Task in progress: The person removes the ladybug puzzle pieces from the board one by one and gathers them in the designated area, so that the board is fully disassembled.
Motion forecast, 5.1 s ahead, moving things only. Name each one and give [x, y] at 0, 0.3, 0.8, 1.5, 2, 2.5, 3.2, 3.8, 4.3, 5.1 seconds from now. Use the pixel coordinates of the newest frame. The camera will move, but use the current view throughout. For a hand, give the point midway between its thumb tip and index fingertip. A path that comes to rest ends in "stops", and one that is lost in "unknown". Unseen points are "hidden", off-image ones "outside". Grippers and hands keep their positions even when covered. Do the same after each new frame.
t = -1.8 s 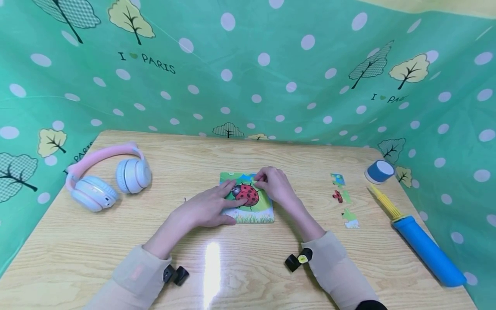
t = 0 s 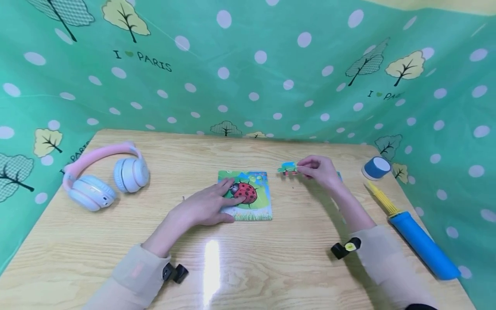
blue, green and red puzzle piece: [288, 168] [307, 172] [313, 175] stops
right hand: [296, 168] [315, 170] [321, 175] [321, 176] [312, 163] [270, 156] [236, 175] [235, 181] [235, 183] [235, 173]

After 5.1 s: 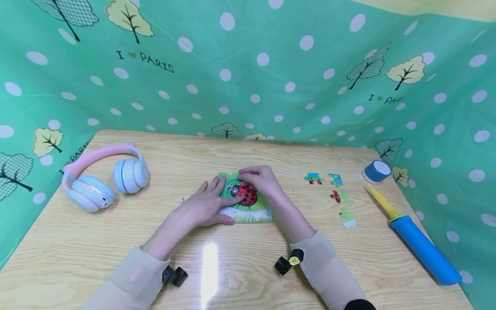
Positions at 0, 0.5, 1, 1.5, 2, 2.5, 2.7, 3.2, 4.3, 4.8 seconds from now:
green corner puzzle piece with ladybug eye: [229, 177] [230, 177] [229, 178] [230, 177] [230, 177] [229, 177] [229, 178] [228, 179] [268, 169] [288, 173]
right hand: [235, 175] [237, 175] [237, 175] [236, 175] [237, 174] [237, 174] [235, 175] [230, 179] [272, 167] [290, 171]

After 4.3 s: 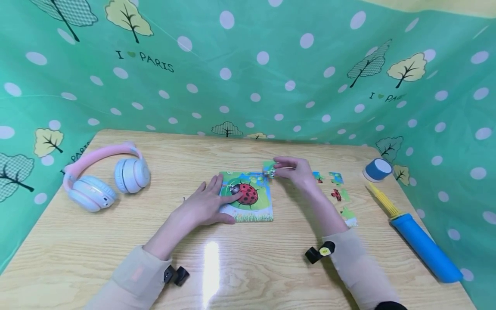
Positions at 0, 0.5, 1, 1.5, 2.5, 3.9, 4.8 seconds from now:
green corner puzzle piece with ladybug eye: [269, 168] [288, 172] [286, 174] [285, 174] hidden [285, 174] [285, 174]
right hand: [272, 166] [291, 169] [289, 170] [289, 171] [262, 180] [254, 197] [253, 198]

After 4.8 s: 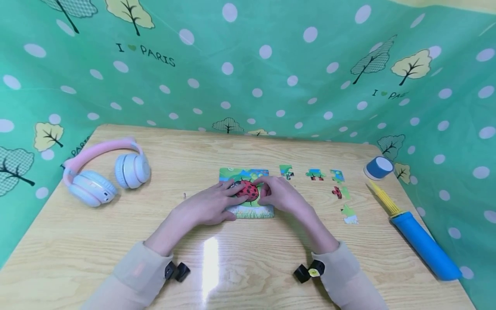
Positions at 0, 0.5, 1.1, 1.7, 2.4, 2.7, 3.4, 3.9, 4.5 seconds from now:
red puzzle piece with black spots: [249, 190] [246, 189] [244, 189] [245, 190] [245, 191] [244, 189] [245, 188] [247, 186] [270, 181]
right hand: [254, 195] [251, 191] [247, 189] [247, 189] [247, 189] [246, 190] [246, 186] [247, 184] [271, 177]

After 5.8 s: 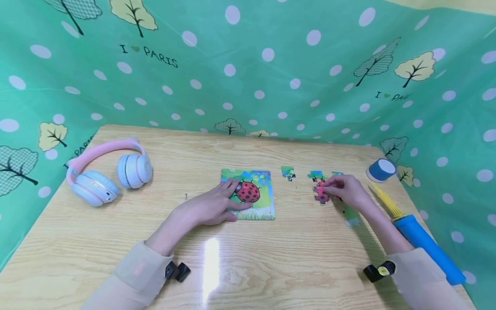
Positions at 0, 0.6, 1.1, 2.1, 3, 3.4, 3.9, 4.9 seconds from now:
right hand: [322, 190] [322, 189] [318, 182] [245, 182] [243, 188] [236, 185] [231, 188] [232, 188]

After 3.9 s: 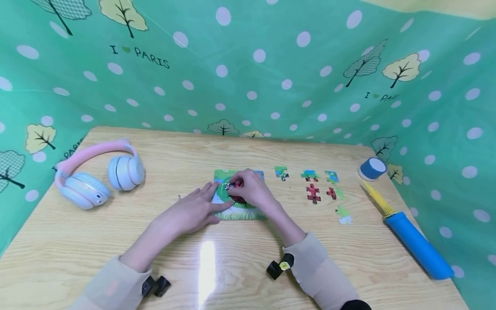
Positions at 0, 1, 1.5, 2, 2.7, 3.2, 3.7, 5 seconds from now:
green edge puzzle piece with ladybug face: [224, 190] [224, 191] [232, 187] [269, 186] [283, 184] [284, 188] stops
right hand: [225, 188] [226, 189] [235, 183] [268, 180] [286, 180] [287, 183] [287, 184] [284, 176]

